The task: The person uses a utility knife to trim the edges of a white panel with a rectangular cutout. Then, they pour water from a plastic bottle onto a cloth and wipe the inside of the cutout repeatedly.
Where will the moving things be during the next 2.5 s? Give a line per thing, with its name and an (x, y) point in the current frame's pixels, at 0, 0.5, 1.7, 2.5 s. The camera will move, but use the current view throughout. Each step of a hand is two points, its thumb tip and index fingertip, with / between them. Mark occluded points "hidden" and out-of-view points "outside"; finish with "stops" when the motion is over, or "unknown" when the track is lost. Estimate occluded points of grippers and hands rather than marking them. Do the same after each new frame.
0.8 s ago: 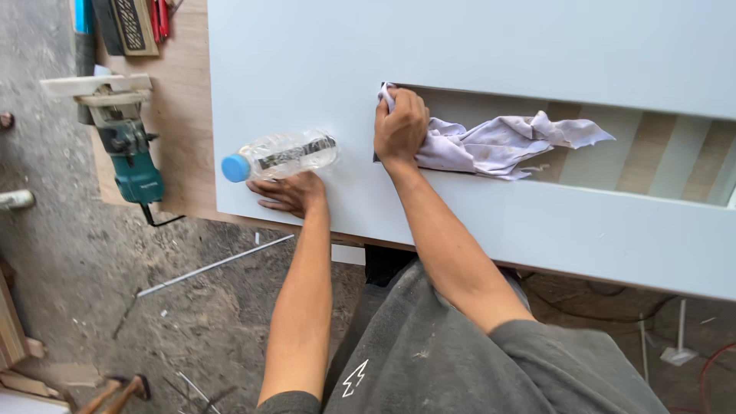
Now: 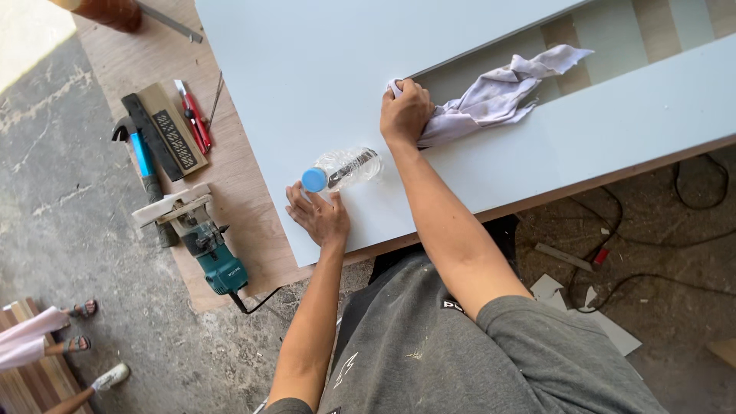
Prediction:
pale lavender-white cloth: (492, 98) (500, 87) (498, 80) (496, 81)
left hand: (336, 193)/(308, 186) (331, 190)/(312, 183) (324, 192)/(311, 174) (321, 188)/(313, 177)
right hand: (391, 92)/(398, 89) (410, 96)/(409, 92) (391, 85)/(390, 80) (394, 87)/(394, 80)

